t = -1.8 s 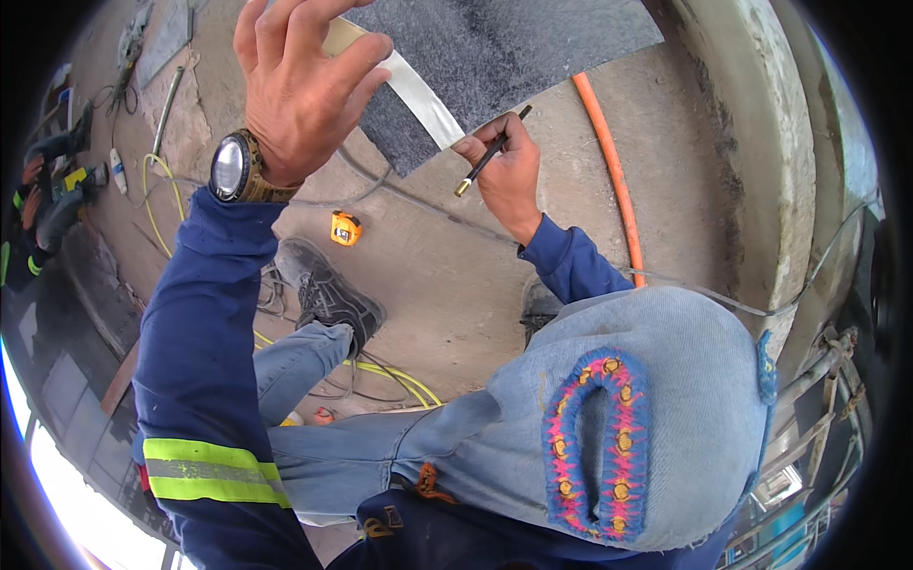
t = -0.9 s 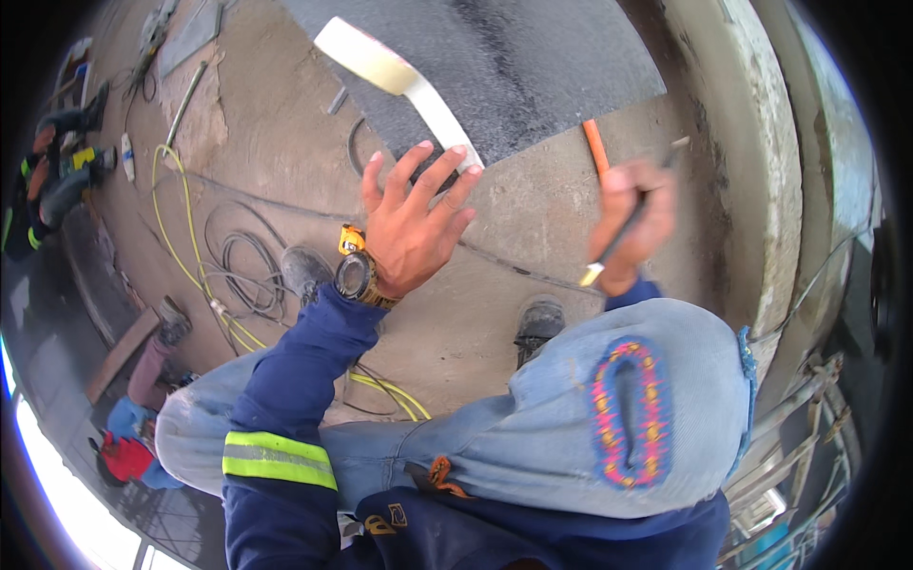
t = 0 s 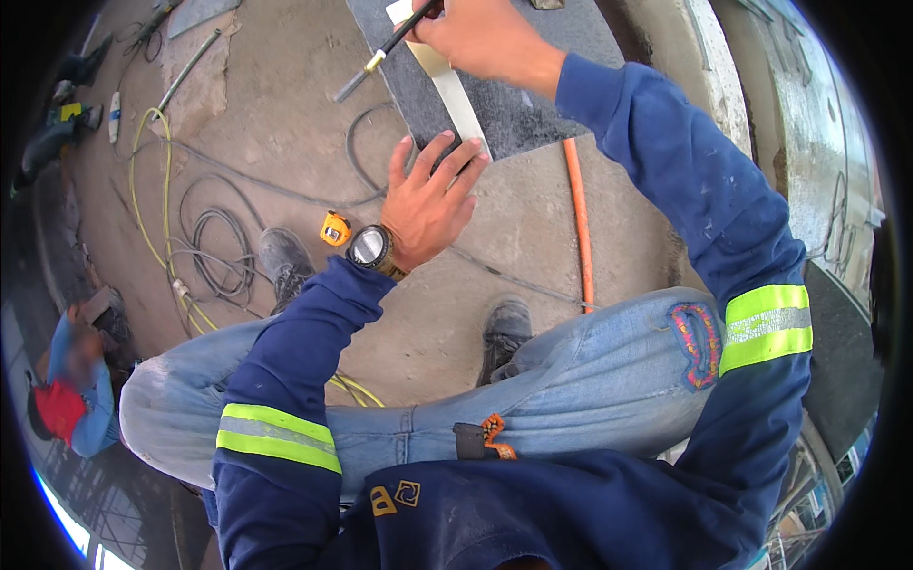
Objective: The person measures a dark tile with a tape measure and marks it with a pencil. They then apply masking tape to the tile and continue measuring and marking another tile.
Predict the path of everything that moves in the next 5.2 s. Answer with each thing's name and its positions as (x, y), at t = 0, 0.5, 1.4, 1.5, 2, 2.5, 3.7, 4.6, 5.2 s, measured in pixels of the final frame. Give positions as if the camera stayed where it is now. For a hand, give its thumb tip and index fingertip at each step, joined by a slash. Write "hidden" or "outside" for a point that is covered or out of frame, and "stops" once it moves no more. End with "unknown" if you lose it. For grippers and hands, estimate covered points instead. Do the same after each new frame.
roll of white masking tape: (419, 36) (421, 33) (445, 47) (449, 32) stops
black pencil with gold end: (401, 33) (412, 40) (442, 2) outside (575, 2) (156, 279) hidden hidden hidden
orange tape measure: (335, 229) (335, 229) (335, 229) (341, 231) (266, 253) (99, 321) hidden hidden hidden
left hand: (467, 201)/(483, 159) (467, 201)/(481, 146) (355, 235)/(345, 197) (351, 249)/(337, 210) (335, 188)/(332, 163) (140, 364)/(135, 273) unknown
right hand: (415, 17)/(425, 8) (419, 20)/(429, 12) (410, 9)/outside (411, 6)/outside outside (131, 284)/(157, 275) unknown

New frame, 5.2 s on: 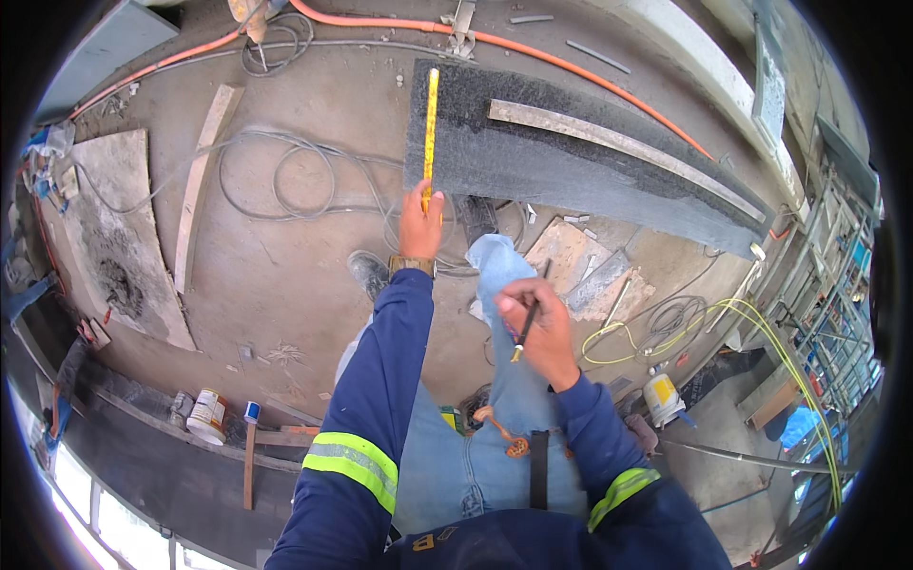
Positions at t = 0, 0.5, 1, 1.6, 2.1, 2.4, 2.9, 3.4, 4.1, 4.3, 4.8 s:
black pencil with gold end: (531, 313) (454, 66) (444, 60) hidden hidden hidden hidden (444, 49) (450, 42) (452, 40) (450, 29)
left hand: (439, 194)/(428, 181) (446, 185)/(427, 169) (434, 183)/(422, 179) (423, 191)/(426, 191) (415, 184)/(417, 192) (414, 179)/(414, 194) (413, 179)/(401, 169) stops
right hand: (502, 300)/(505, 296) (438, 74)/(441, 58) (448, 52)/(443, 45) (434, 30)/(432, 28) (427, 29)/(429, 27) (424, 35)/(430, 32) (410, 37)/(429, 29) (419, 56)/(418, 46) (418, 37)/(415, 32) (418, 38)/(418, 33) (427, 37)/(427, 31)

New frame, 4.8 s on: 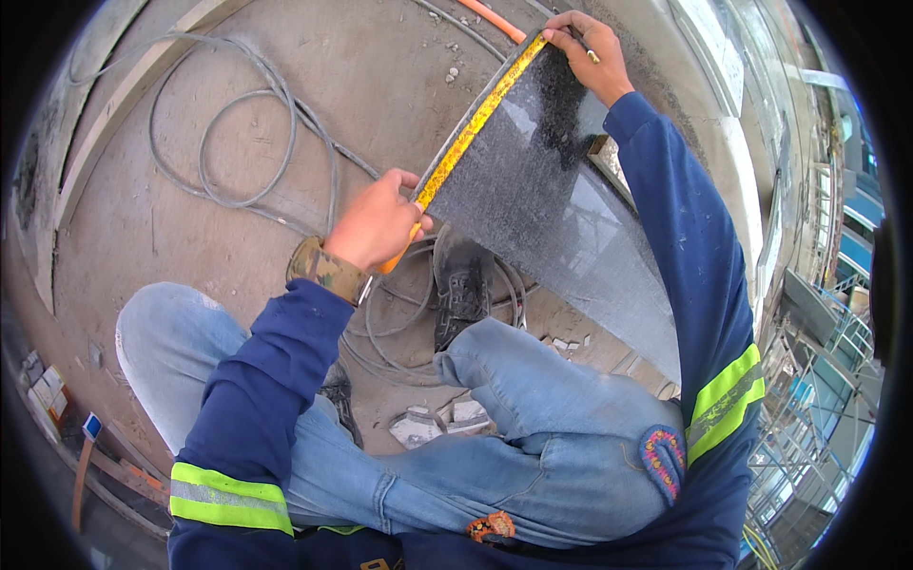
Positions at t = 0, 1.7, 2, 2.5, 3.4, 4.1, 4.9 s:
black pencil with gold end: (579, 40) (593, 33) (595, 28) (472, 45) (594, 18) (595, 17) outside
orange tape measure: (398, 251) (401, 258) (410, 261) (422, 267) (426, 276) (418, 271) (410, 263)
left hand: (421, 202)/(415, 185) (439, 189)/(433, 186) (438, 189)/(436, 188) (435, 188)/(436, 189) (437, 193)/(428, 184) (439, 192)/(434, 186) (435, 194)/(433, 193)
right hand: (548, 32)/(549, 28) (558, 30)/(556, 29) (563, 27)/(560, 26) (444, 44)/(438, 51) (563, 24)/(557, 19) (566, 24)/(559, 21) outside/(477, 15)

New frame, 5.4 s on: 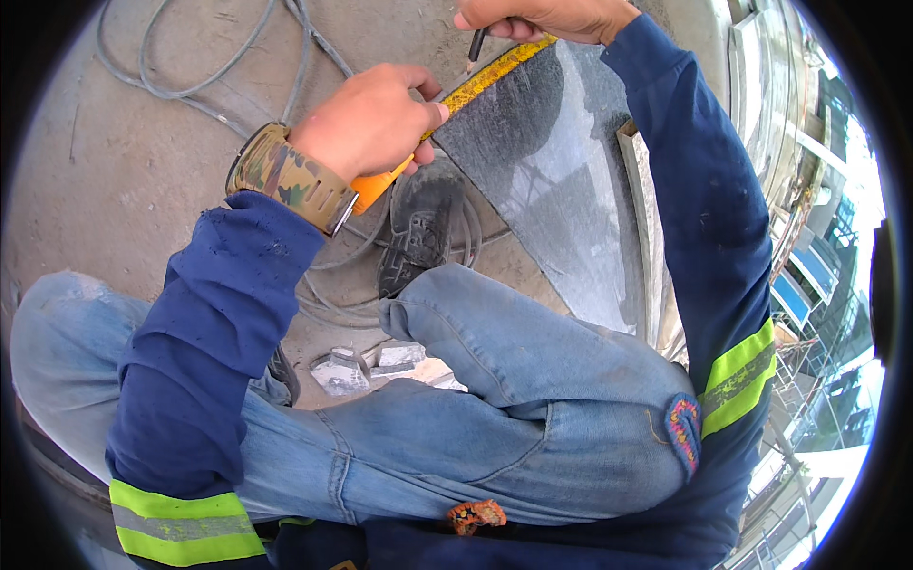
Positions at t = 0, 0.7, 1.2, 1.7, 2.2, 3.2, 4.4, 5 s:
black pencil with gold end: (479, 37) (475, 51) (476, 50) (476, 48) (483, 25) (490, 10) (495, 12) outside
left hand: (444, 113)/(433, 110) (449, 111)/(438, 108) (447, 111)/(434, 102) (450, 111)/(439, 105) (443, 115)/(433, 111) (442, 115)/(434, 113) (444, 116)/(435, 114) (430, 109)/(411, 108)
right hand: (450, 19)/(471, 26) (452, 40)/(482, 32) (452, 38)/(480, 30) (453, 39)/(480, 33) (457, 41)/(488, 33) (456, 42)/(483, 38) (460, 41)/(490, 35) outside

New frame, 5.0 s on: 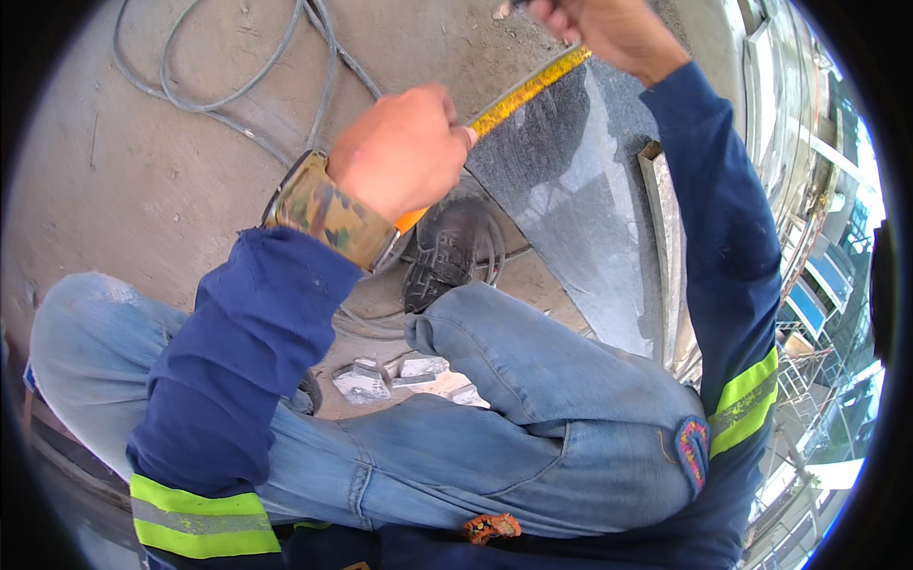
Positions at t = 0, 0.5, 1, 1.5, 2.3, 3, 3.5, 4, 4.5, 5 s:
roll of white masking tape: hidden hidden (649, 388) (649, 388) (649, 388) (649, 388) (640, 384) (651, 385) (643, 366) (637, 353)
black pencil with gold end: (516, 4) (535, 67) (550, 146) (560, 385) hidden hidden (625, 386) stops
orange tape measure: (409, 218) (422, 96) (480, 151) (584, 352) (518, 300) stops
left hand: (462, 130)/(441, 127) outside/(472, 11) (575, 6)/(554, 31) (492, 351)/(450, 271) (356, 527)/(327, 497) (631, 441)/(630, 431) (635, 389)/(638, 373) (647, 392)/(646, 379) (641, 382)/(646, 370) (637, 375)/(647, 362)

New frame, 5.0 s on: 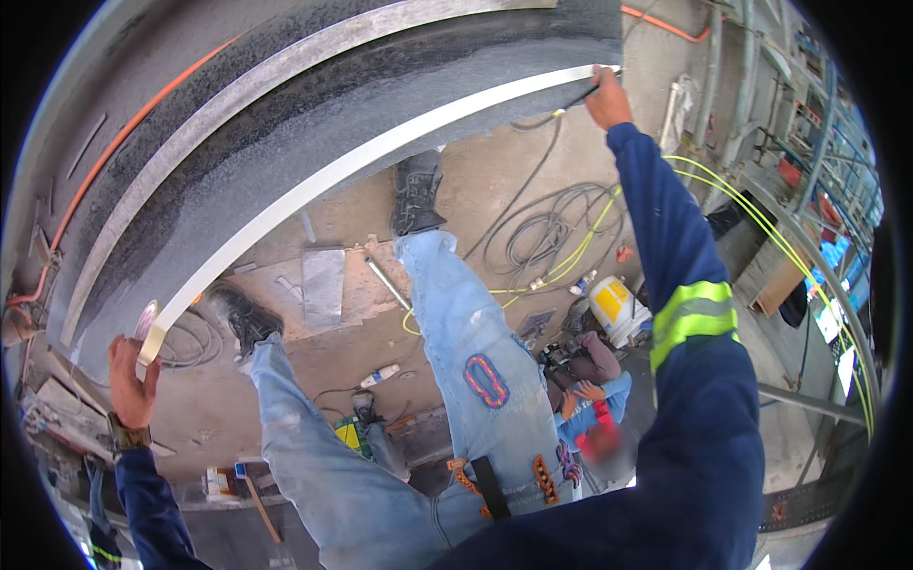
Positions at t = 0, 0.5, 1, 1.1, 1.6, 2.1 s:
roll of white masking tape: (148, 332) (135, 353) (149, 422) (143, 409) (148, 395) (187, 402)
black pencil with gold end: (586, 94) (605, 79) (599, 97) (608, 94) (644, 101) (623, 77)
left hand: (153, 363)/(142, 348) (143, 381)/(129, 362) (158, 440)/(144, 435) (154, 426)/(142, 423) (159, 407)/(145, 403) (200, 409)/(183, 403)
right hand: (587, 90)/(593, 78) (601, 75)/(617, 78) (597, 97)/(594, 93) (608, 97)/(607, 91) (639, 104)/(633, 102) (616, 74)/(609, 72)

